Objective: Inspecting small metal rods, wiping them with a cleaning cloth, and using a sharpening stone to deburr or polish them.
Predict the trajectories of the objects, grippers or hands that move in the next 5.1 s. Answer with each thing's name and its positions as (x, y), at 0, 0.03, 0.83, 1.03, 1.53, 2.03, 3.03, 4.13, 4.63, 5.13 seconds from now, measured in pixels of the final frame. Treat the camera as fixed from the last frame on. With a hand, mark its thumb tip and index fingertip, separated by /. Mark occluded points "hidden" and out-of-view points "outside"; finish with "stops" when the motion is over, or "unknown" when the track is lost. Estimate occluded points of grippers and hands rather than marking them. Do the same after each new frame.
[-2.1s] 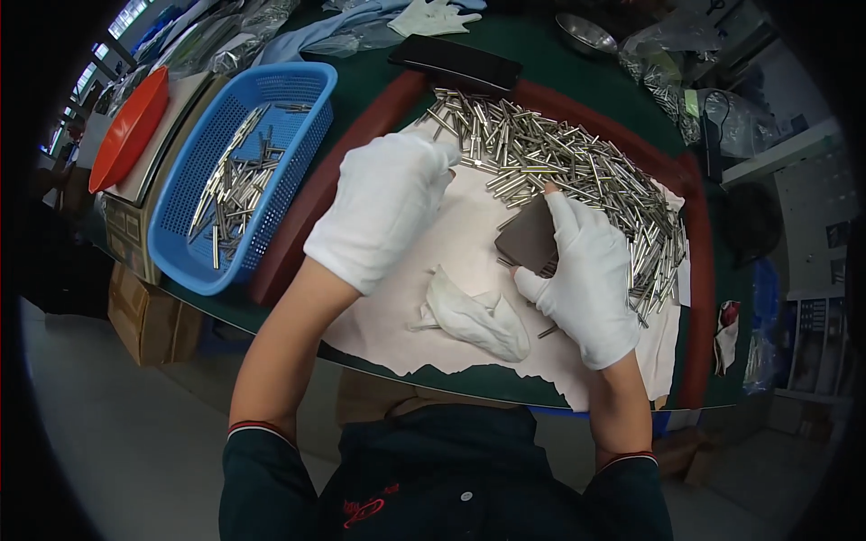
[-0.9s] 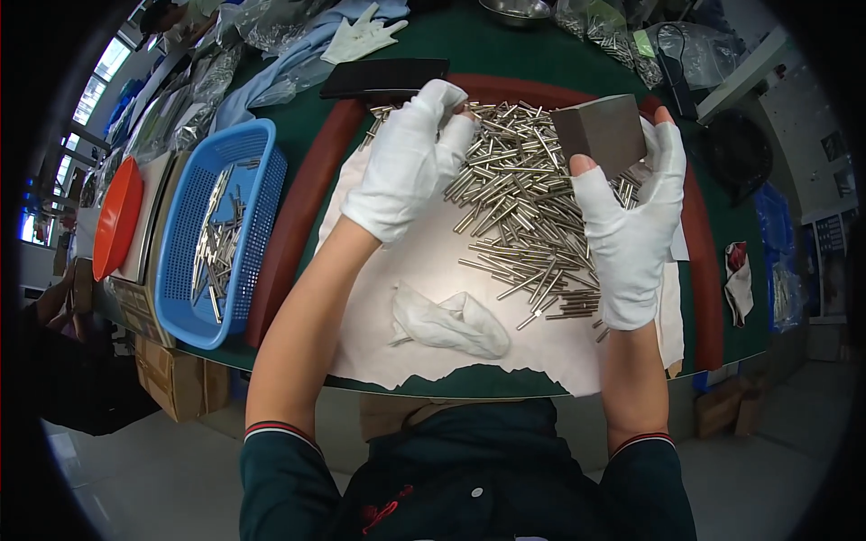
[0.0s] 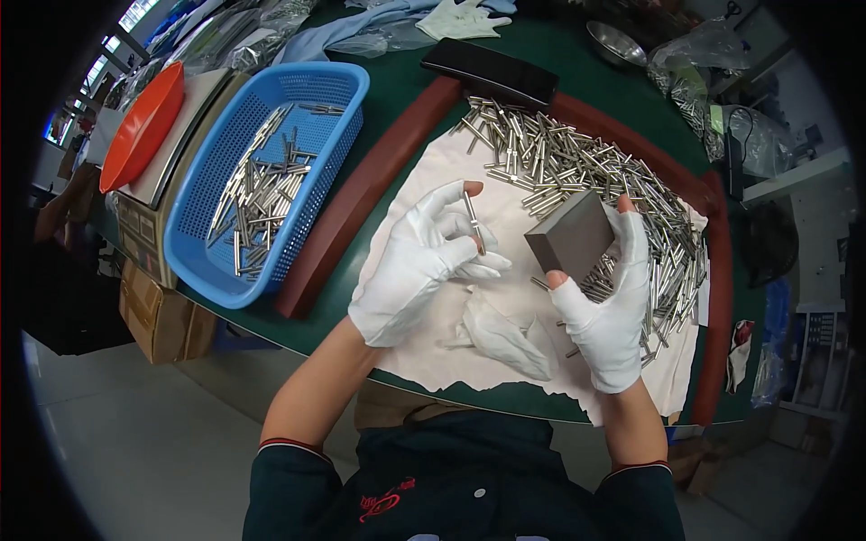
dark gray sanding block: (570, 235) (567, 237) (530, 262) (529, 264) (535, 264) (545, 252) (544, 259) (553, 253) (552, 256) (547, 265)
small metal rod: (474, 222) (475, 222) hidden hidden hidden (510, 239) (509, 235) (512, 250) (514, 254) (518, 245)
left hand: (483, 243)/(470, 189) (484, 246)/(472, 189) (485, 275)/(512, 206) (487, 267)/(513, 205) (491, 275)/(512, 210) (494, 278)/(512, 216) (497, 281)/(505, 211) (499, 283)/(514, 216) (496, 288)/(516, 219) (503, 287)/(521, 222)
right hand: (543, 276)/(620, 198) (540, 277)/(616, 198) (515, 310)/(550, 224) (512, 314)/(549, 225) (517, 307)/(557, 221) (524, 295)/(566, 219) (532, 296)/(562, 227) (535, 289)/(558, 229) (539, 288)/(567, 231) (532, 303)/(561, 233)

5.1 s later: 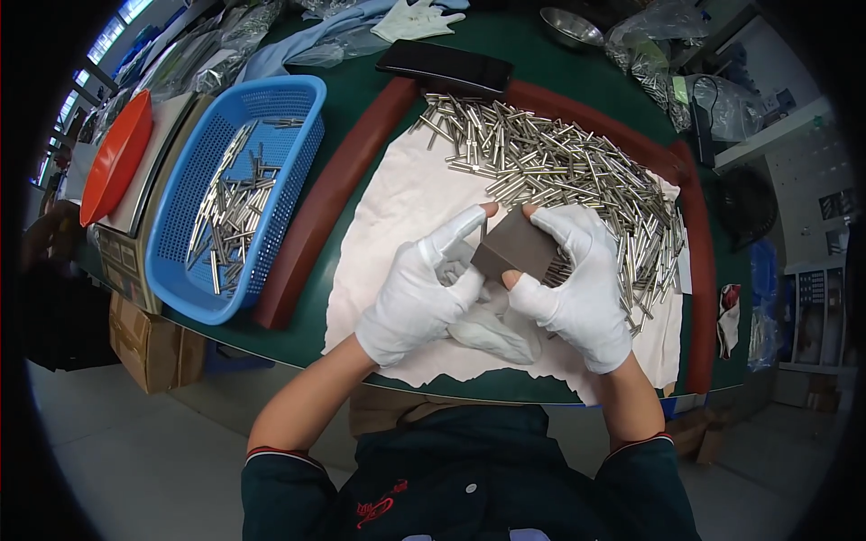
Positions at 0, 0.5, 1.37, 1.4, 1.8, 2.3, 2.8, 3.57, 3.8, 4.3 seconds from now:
dark gray sanding block: (516, 248) (535, 228) (512, 243) (515, 240) (511, 245) (529, 228) (554, 220) (533, 228) stops
small metal rod: (484, 231) (473, 230) (482, 229) (482, 229) (481, 228) (473, 228) (483, 240) (474, 232) (458, 224) (442, 225)
left hand: (474, 274)/(485, 208) (470, 268)/(467, 201) (470, 272)/(481, 201) (469, 272)/(481, 200) (471, 270)/(482, 201) (468, 264)/(471, 196) (465, 273)/(470, 211) (450, 239)/(457, 227) (439, 222)/(443, 209) (423, 207)/(427, 199)
right hand: (505, 286)/(526, 215) (523, 254)/(551, 203) (501, 276)/(527, 213) (501, 275)/(526, 213) (499, 282)/(524, 217) (516, 254)/(545, 203) (572, 234)/(537, 189) (572, 229)/(514, 208) (573, 213)/(514, 208) (574, 216)/(520, 207)

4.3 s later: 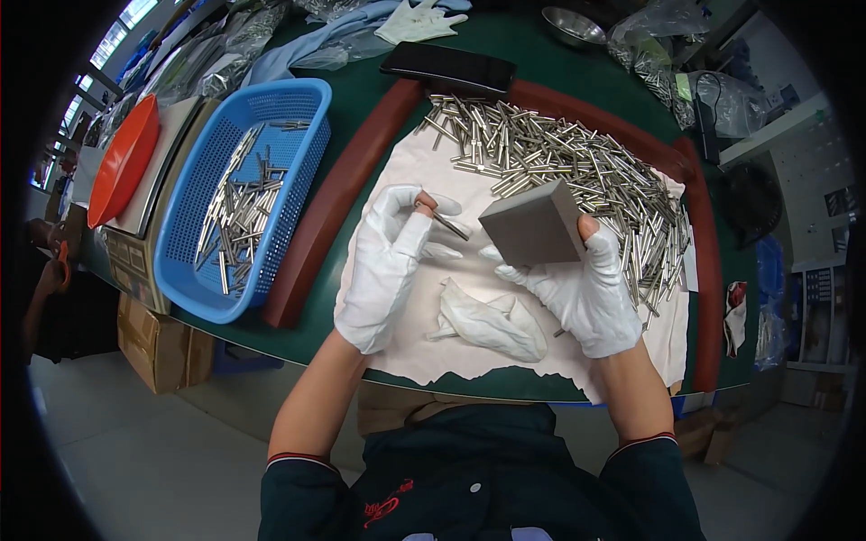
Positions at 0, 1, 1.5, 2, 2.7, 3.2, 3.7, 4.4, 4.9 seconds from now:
dark gray sanding block: (533, 225) (504, 241) (501, 252) (503, 254) (526, 230) (510, 247) (510, 248) (526, 234) (524, 241)
small metal rod: (448, 225) (472, 224) (472, 232) (474, 234) (469, 225) (474, 228) (477, 228) (476, 232) (485, 239)
left hand: (429, 207)/(433, 199) (461, 252)/(466, 187) (455, 261)/(470, 202) (461, 265)/(470, 203) (471, 256)/(462, 199) (478, 260)/(472, 200) (479, 265)/(475, 205) (480, 265)/(472, 208) (478, 273)/(489, 211)
right hand: (577, 215)/(524, 207) (495, 280)/(519, 204) (488, 298)/(512, 211) (495, 291)/(517, 213) (517, 255)/(542, 202) (505, 278)/(517, 215) (508, 274)/(523, 216) (516, 259)/(538, 212) (519, 268)/(535, 220)

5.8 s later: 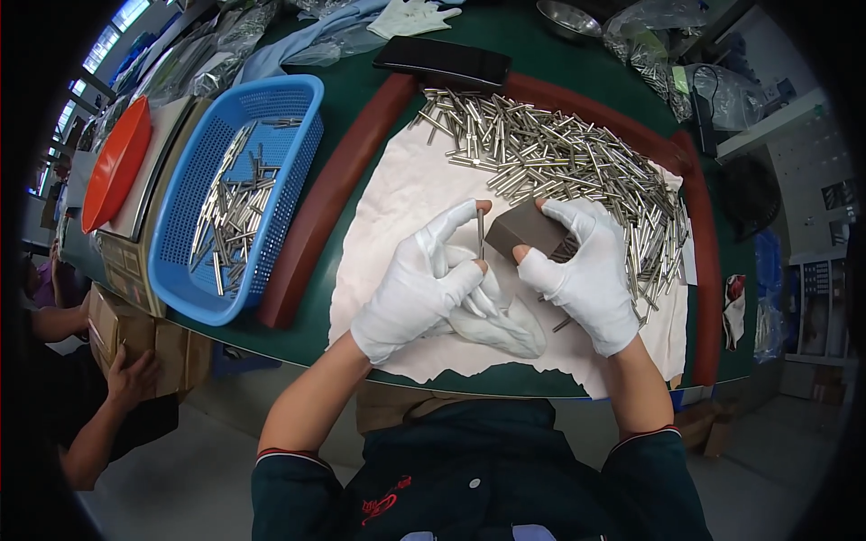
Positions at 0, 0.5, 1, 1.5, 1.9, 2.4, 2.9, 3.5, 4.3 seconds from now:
dark gray sanding block: (525, 233) (520, 233) (513, 242) (530, 228) (519, 235) (510, 245) (522, 235) (559, 206) (559, 206)
small white wiping cloth: (497, 325) (497, 325) (497, 325) (497, 325) (497, 325) (497, 325) (497, 325) (497, 325) (507, 281)
small metal rod: (480, 234) (474, 233) (470, 230) (467, 229) (469, 230) (481, 228) (480, 232) (456, 213) hidden
left hand: (475, 271)/(483, 209) (476, 270)/(478, 208) (472, 265)/(469, 206) (472, 260)/(465, 205) (473, 259)/(464, 204) (473, 265)/(483, 203) (471, 259)/(479, 196) (459, 248)/(460, 186) (481, 297)/(506, 233)
right hand: (518, 260)/(542, 213) (509, 259)/(531, 214) (501, 270)/(523, 216) (520, 250)/(546, 206) (508, 257)/(532, 213) (500, 277)/(521, 223) (507, 262)/(532, 213) (494, 318)/(514, 278) (490, 281)/(480, 282)

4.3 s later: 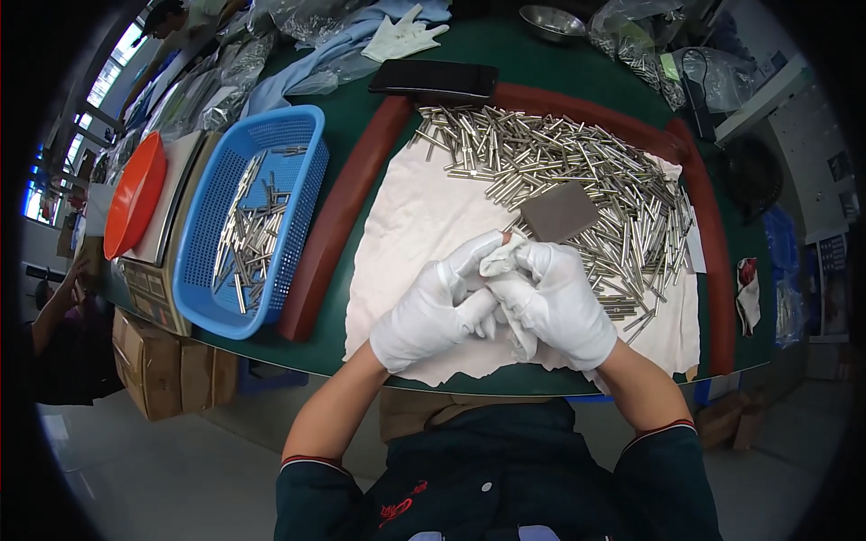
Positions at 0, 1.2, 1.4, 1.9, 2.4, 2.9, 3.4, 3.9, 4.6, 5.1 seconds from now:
dark gray sanding block: (559, 214) (559, 214) (559, 214) (559, 214) (559, 214) (559, 214) (559, 214) (550, 206) (570, 199) (618, 169)
small white wiping cloth: (509, 281) (509, 274) (514, 274) (508, 286) (514, 288) (498, 300) (485, 316) (511, 300) (526, 284) (541, 318)
left hand: (487, 300)/(507, 237) (502, 288)/(509, 236) (510, 299)/(525, 245) (484, 303)/(488, 299) (491, 311)/(490, 318) (278, 296)/(270, 289) (179, 281)/(153, 270) (319, 251)/(333, 219) (500, 256)/(509, 226) (518, 309)/(528, 292)
right hand: (491, 283)/(482, 285) (494, 278)/(490, 280) (502, 285)/(494, 288) (498, 288)/(501, 308) (506, 292)/(514, 306) (493, 314)/(499, 306) (505, 351)/(496, 294) (555, 221)/(562, 182) (551, 219)/(601, 152) (606, 176)/(652, 146)

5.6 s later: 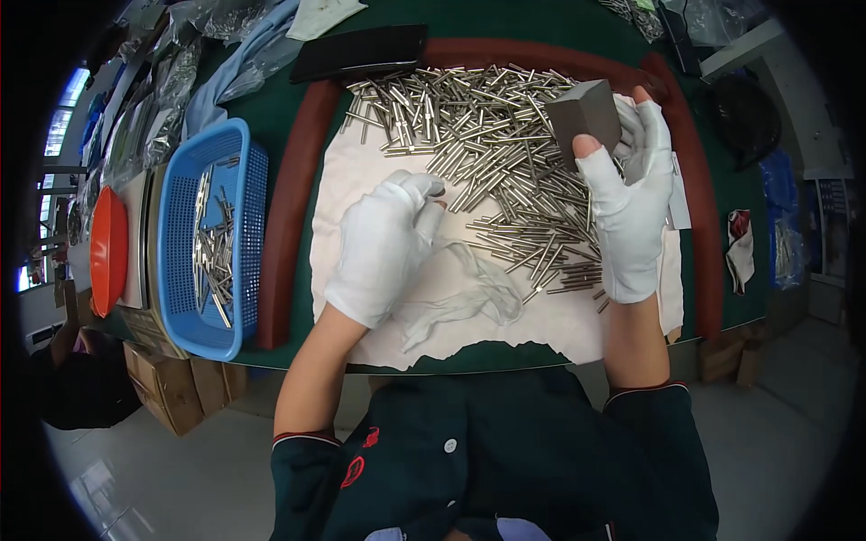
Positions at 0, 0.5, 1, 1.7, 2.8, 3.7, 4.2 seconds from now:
dark gray sanding block: (583, 122) (580, 123) (564, 130) (456, 182) (472, 184) (487, 170) (501, 160)
small metal rod: hidden hidden (444, 181) (388, 208) stops
left hand: (435, 207)/(438, 183) (480, 206)/(468, 201) (434, 207)/(434, 178) (395, 232)/(375, 179) (409, 237)/(385, 180) (405, 234)/(385, 175) (402, 238)/(387, 173)
right hand: (565, 135)/(626, 92) (561, 139)/(623, 95) (545, 152)/(602, 98) (437, 227)/(479, 117) (448, 227)/(495, 127) (460, 210)/(517, 112) (475, 198)/(532, 105)

